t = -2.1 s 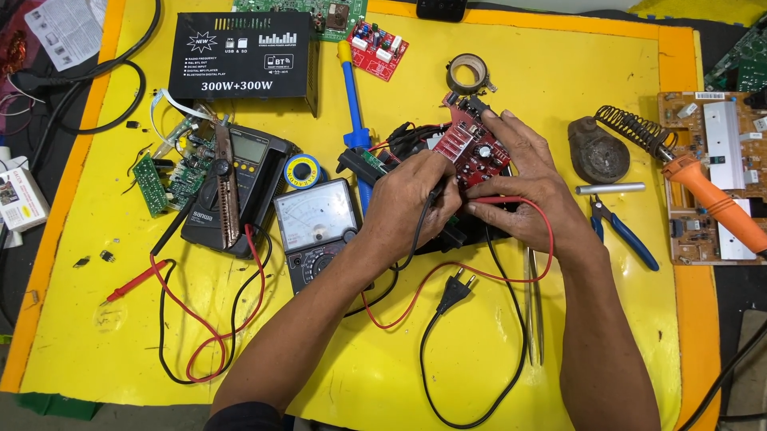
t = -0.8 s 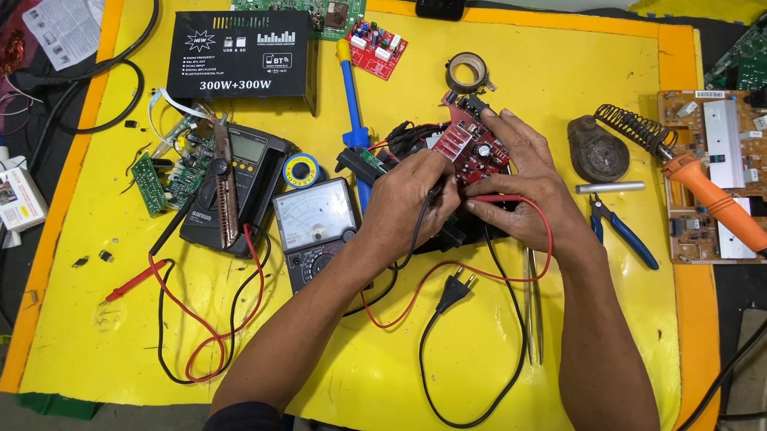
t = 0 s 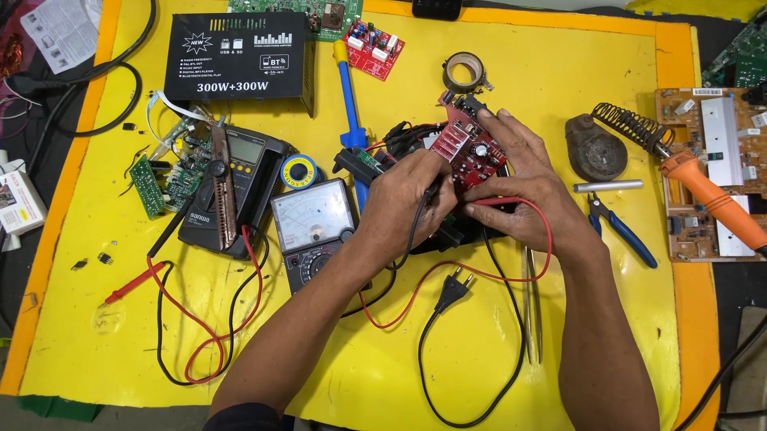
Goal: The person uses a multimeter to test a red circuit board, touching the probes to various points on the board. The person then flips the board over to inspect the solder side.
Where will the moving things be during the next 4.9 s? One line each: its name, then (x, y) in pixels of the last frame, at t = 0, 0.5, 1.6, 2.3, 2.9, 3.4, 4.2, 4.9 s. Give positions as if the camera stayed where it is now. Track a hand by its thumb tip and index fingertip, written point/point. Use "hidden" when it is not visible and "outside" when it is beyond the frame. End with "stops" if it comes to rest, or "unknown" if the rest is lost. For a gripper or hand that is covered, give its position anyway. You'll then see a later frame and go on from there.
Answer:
red multimeter probe: (491, 201) (492, 201) (509, 181) (509, 181) (509, 180) (530, 175) (554, 173) (539, 175)
right hand: (464, 208)/(462, 198) (465, 208)/(462, 198) (481, 181)/(482, 171) (482, 180)/(481, 171) (482, 179)/(483, 169) (498, 172)/(493, 160) (521, 159)/(517, 150) (505, 166)/(516, 155)

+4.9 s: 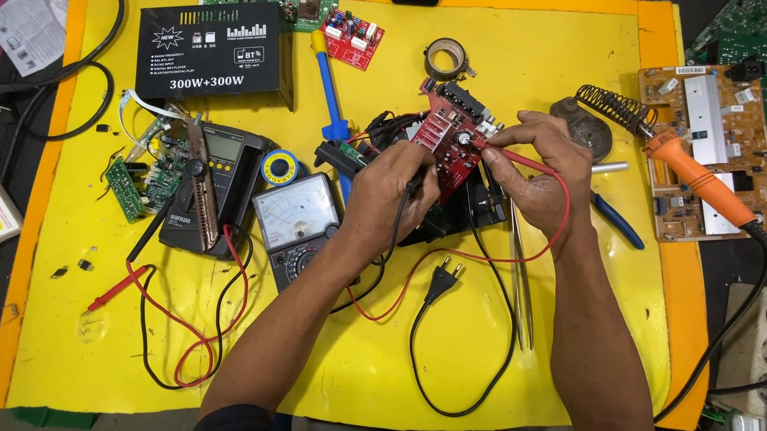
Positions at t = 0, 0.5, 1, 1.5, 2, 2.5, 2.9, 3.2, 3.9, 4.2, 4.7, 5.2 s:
red multimeter probe: (523, 160) (528, 165) (496, 177) (487, 176) stops
right hand: (488, 152)/(498, 141) (494, 156)/(499, 145) (468, 169)/(470, 157) (464, 167)/(462, 154) (464, 166)/(462, 154) (463, 166)/(462, 156) (463, 166)/(462, 156) (463, 166)/(462, 155) (462, 170)/(461, 161) (463, 169)/(461, 156) (460, 173)/(464, 165) (459, 174)/(462, 167)

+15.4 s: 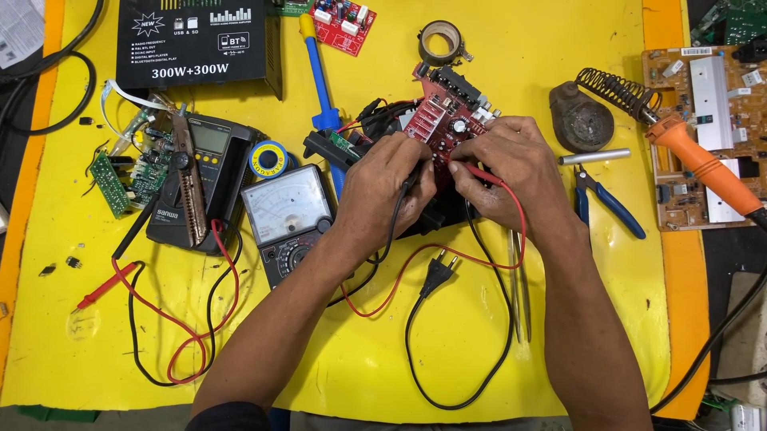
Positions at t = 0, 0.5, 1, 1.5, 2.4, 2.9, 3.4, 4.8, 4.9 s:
black multimeter probe: (411, 178) (410, 176) (407, 179) (413, 185) (417, 189) stops
left hand: (429, 162)/(431, 160) (432, 161)/(435, 156) (434, 165)/(437, 160) (438, 171)/(437, 161) (445, 175)/(442, 164) stops

